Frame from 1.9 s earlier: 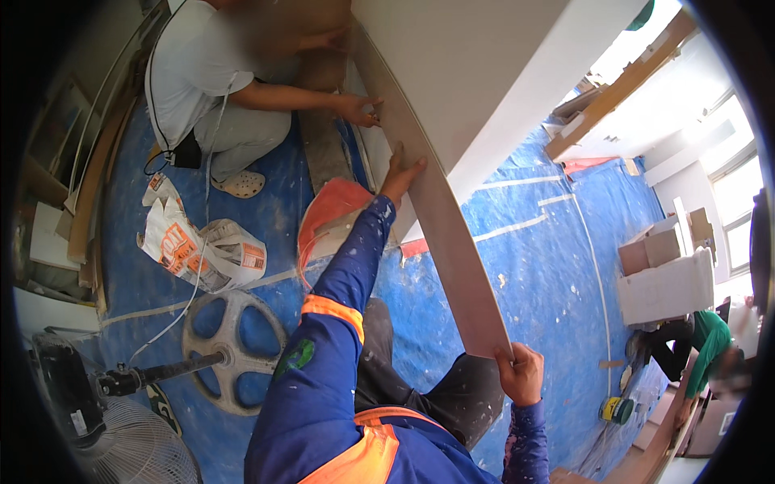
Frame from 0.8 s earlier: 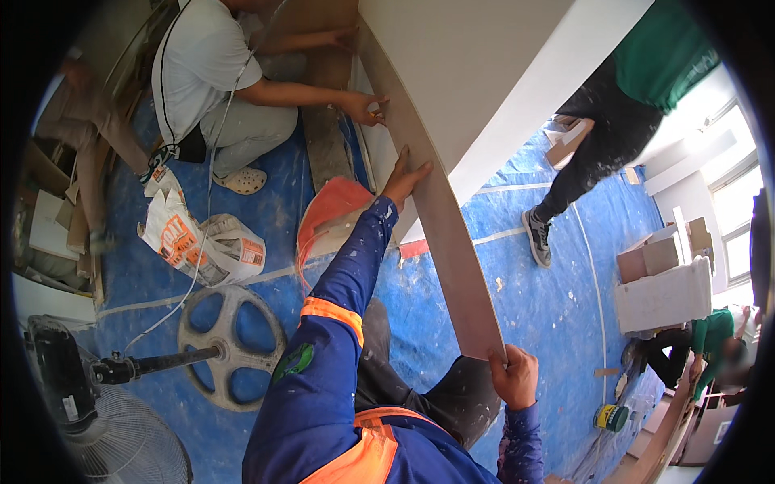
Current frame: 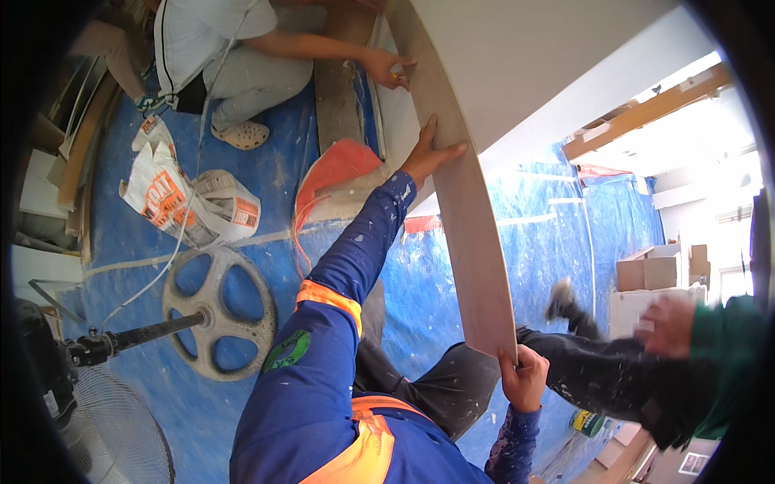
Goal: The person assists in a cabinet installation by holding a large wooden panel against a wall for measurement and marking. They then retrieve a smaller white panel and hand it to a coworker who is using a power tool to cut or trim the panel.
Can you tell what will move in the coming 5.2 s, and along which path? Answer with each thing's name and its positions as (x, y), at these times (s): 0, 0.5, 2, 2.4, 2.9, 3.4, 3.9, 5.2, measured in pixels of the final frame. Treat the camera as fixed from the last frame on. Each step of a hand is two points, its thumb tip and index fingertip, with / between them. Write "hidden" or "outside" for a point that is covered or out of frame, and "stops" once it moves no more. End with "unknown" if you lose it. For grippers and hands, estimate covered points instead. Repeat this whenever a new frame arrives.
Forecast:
left hand: (463, 146)/(432, 119) (471, 153)/(437, 123) (473, 158)/(436, 123) (462, 148)/(430, 122) (462, 149)/(432, 124) (453, 149)/(429, 120) (462, 147)/(434, 118) (464, 147)/(433, 121)
right hand: (505, 349)/(511, 358) (509, 356)/(517, 366) (493, 360)/(501, 360) (487, 363)/(495, 351) (486, 355)/(490, 350) (486, 366)/(492, 354) (495, 385)/(502, 376) (476, 369)/(491, 355)

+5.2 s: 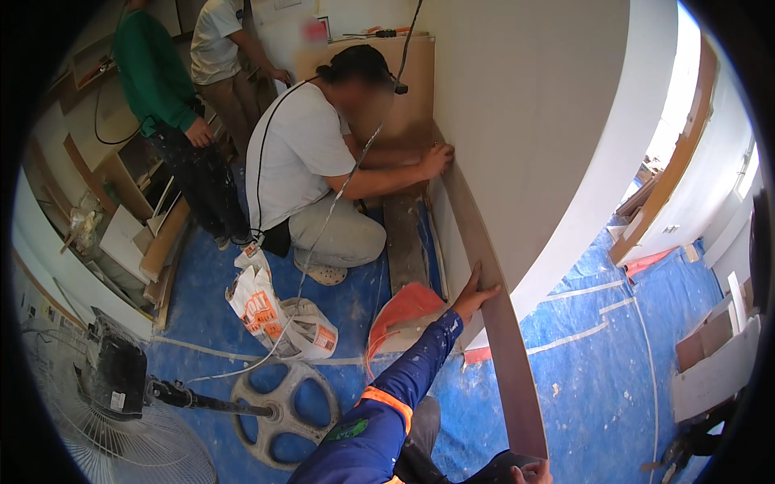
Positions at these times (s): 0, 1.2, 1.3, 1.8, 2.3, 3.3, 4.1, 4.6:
right hand: (516, 468)/(532, 457) (534, 472)/(548, 467) (533, 473)/(549, 466) (532, 473)/(548, 464) (514, 466)/(526, 464) (527, 452)/(527, 451) (527, 459)/(528, 457) (527, 461)/(528, 462)

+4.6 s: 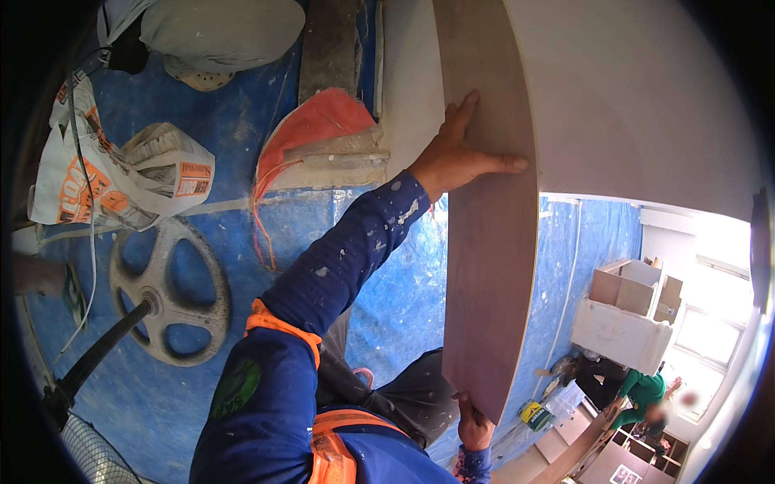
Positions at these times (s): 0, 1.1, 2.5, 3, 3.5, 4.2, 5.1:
left hand: (521, 169)/(471, 98) (525, 173)/(473, 101) (501, 156)/(464, 96) (503, 159)/(489, 124) (497, 157)/(491, 144) (507, 157)/(463, 94) (505, 155)/(465, 96)

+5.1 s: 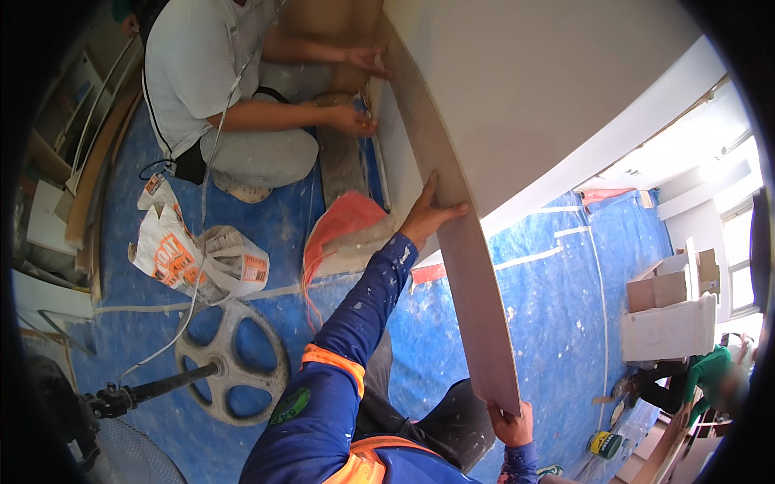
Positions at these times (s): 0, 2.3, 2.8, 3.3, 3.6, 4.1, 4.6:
long wood-grain panel: (461, 240) (595, 464) (633, 386) hidden (727, 356) (719, 328) (707, 301)
left hand: (466, 206)/(435, 175) (575, 463)/(601, 467) (576, 400)/(610, 402) (548, 337)/(575, 359) (554, 376)/(565, 378) (542, 344)/(554, 344) (572, 327)/(577, 327)

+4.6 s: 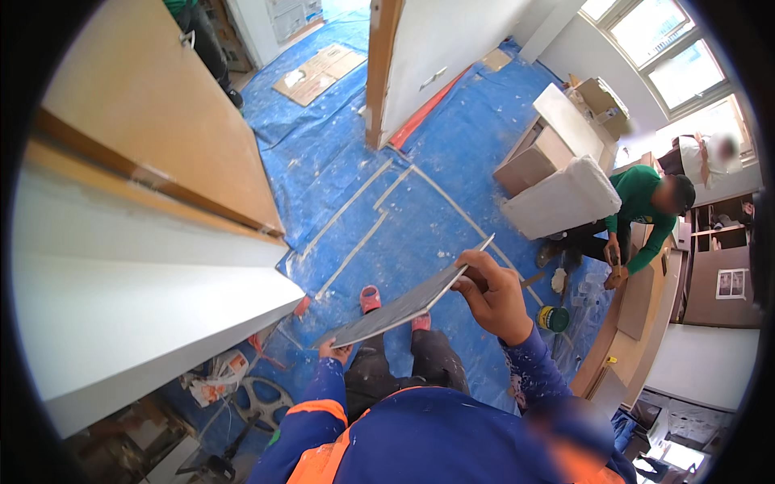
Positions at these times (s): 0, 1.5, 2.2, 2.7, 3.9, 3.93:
long wood-grain panel: (406, 306) (525, 182) (551, 84) (574, 84) (595, 50) (595, 50)
left hand: (334, 336)/(342, 331) (486, 140)/(489, 148) (533, 59)/(541, 66) (559, 40)/(566, 48) (533, 11)/(531, 17) (533, 11)/(531, 17)
right hand: (458, 279)/(460, 260) (632, 85)/(635, 74) (615, 25)/(618, 22) (613, 20)/(617, 17) (613, 21)/(615, 23) (613, 21)/(615, 23)

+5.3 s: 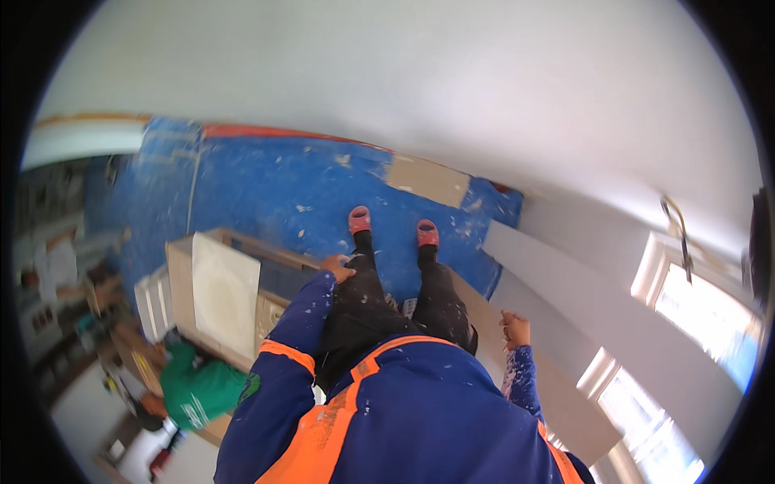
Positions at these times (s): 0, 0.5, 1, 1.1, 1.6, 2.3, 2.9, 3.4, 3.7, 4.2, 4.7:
small beige panel: (427, 180) (427, 180) (427, 180) (427, 180) (427, 180) (427, 188) (458, 207) (359, 203) (226, 198) (129, 220) (113, 223)
left hand: (354, 269)/(345, 262) (315, 295)/(301, 294) (308, 321)/(293, 314) (308, 323)/(293, 314) (309, 327)/(292, 320) (314, 312)/(296, 309) (127, 179)/(119, 176) (348, 216)/(344, 216) (245, 210)/(248, 216) (136, 241)/(141, 244) (116, 240)/(121, 243)
right hand: (506, 314)/(504, 317) (497, 266)/(497, 273) (469, 230)/(467, 228) (466, 223)/(463, 220) (410, 175)/(407, 168) (406, 175)/(409, 175) (460, 209)/(457, 206) (349, 206)/(350, 197) (211, 197)/(205, 190) (130, 174)/(131, 167) (105, 184)/(105, 180)

